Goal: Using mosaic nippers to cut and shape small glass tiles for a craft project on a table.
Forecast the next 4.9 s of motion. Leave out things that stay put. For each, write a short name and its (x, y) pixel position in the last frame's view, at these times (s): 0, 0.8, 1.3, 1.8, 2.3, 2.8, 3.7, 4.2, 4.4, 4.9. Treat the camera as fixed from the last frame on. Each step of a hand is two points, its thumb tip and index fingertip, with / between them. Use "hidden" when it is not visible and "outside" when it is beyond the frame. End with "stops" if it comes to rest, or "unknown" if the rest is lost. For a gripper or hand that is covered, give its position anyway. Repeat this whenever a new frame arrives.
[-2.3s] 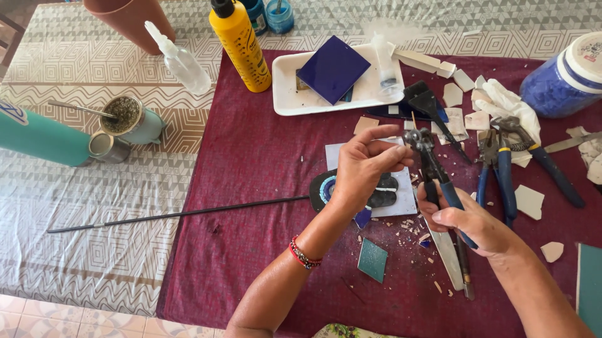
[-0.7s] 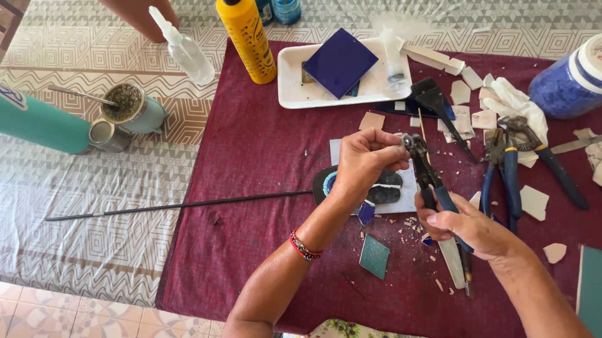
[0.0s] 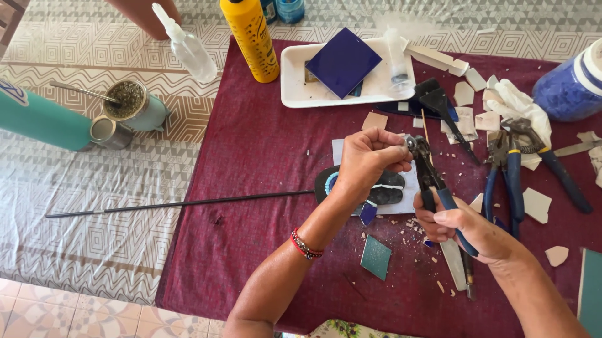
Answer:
wheeled mosaic nippers with dark blue handles: (430, 179) (429, 179) (428, 179) (427, 177) (427, 178) (426, 178) (489, 150) (509, 150) (511, 149) (527, 143)
tiny tile piece: (407, 145) (410, 145) (409, 145) (408, 144) (409, 144) (408, 144) (436, 170) (444, 185) (444, 185) (440, 174)
left hand: (406, 148)/(402, 146) (410, 151)/(407, 147) (410, 151)/(405, 149) (409, 151)/(404, 147) (409, 149)/(404, 147) (409, 149)/(405, 147) (436, 176)/(425, 149) (445, 192)/(434, 166) (445, 193)/(438, 166) (440, 180)/(443, 173)
right hand: (432, 216)/(413, 209) (431, 214)/(409, 209) (427, 215)/(409, 217) (424, 213)/(411, 213) (425, 222)/(410, 214) (425, 224)/(409, 215) (445, 188)/(446, 172) (451, 187)/(468, 173) (451, 187)/(468, 172) (463, 177)/(486, 167)

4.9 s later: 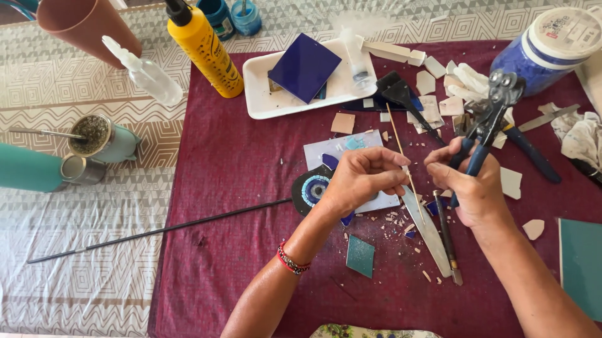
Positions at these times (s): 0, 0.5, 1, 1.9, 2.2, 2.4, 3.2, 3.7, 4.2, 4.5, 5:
wheeled mosaic nippers with dark blue handles: (483, 127) (455, 136) (405, 172) (400, 173) stops
tiny tile piece: (405, 169) (390, 153) (372, 142) stops
left hand: (406, 175)/(408, 167) (393, 158)/(386, 144) (375, 147)/(369, 140) (372, 149)/(368, 143) stops
right hand: (430, 168)/(449, 155) (436, 178)/(431, 167) (410, 214)/(410, 210) (409, 214)/(393, 205) (411, 209)/(393, 200) (409, 211)/(395, 208) (405, 212)/(388, 209) (403, 210)/(391, 210) (405, 211)/(389, 206) stops

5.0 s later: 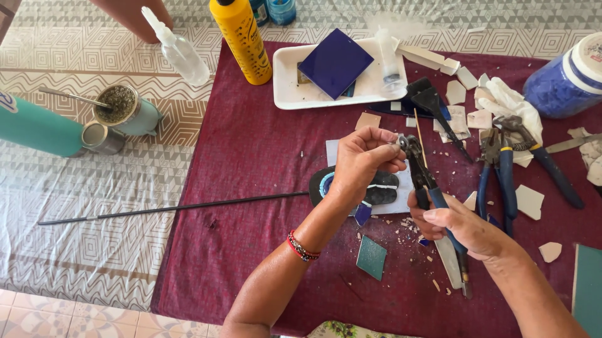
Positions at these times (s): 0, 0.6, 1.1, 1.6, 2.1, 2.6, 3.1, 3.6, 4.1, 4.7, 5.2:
wheeled mosaic nippers with dark blue handles: (422, 177) (419, 176) (439, 171) (427, 179) (426, 180) (427, 181) (424, 181) (426, 182) (428, 187) (453, 171) (449, 172)
tiny tile piece: (398, 143) (395, 141) (398, 145) (400, 145) (399, 146) (397, 149) (398, 149) (398, 151) (396, 157) hidden hidden
left hand: (397, 147)/(395, 142) (395, 146)/(392, 142) (394, 149)/(400, 145) (396, 146)/(397, 143) (395, 151)/(394, 147) (397, 152)/(394, 150) (395, 153)/(393, 151) (394, 155)/(393, 153) (392, 162)/(388, 157) (381, 163)/(387, 168) (387, 168)/(384, 172)
right hand: (424, 215)/(407, 208) (415, 211)/(406, 212) (440, 205)/(418, 199) (434, 218)/(411, 207) (435, 220)/(409, 209) (436, 223)/(411, 212) (426, 222)/(409, 215) (425, 223)/(417, 223) (448, 231)/(409, 222) (443, 192)/(475, 150) (429, 199)/(474, 151)

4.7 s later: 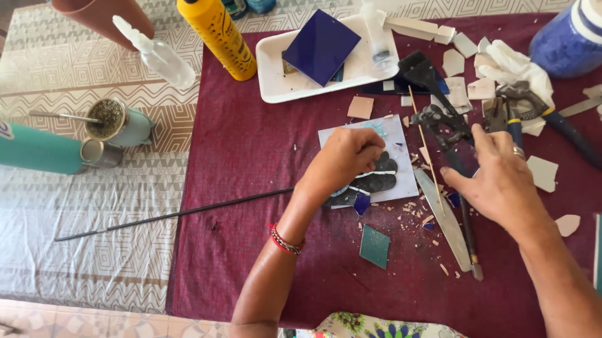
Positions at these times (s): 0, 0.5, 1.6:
left hand: (374, 151)/(380, 156) (382, 155)/(379, 159) (372, 161)/(391, 142)
right hand: (444, 174)/(475, 126) (430, 182)/(475, 127) (431, 179)/(476, 128)

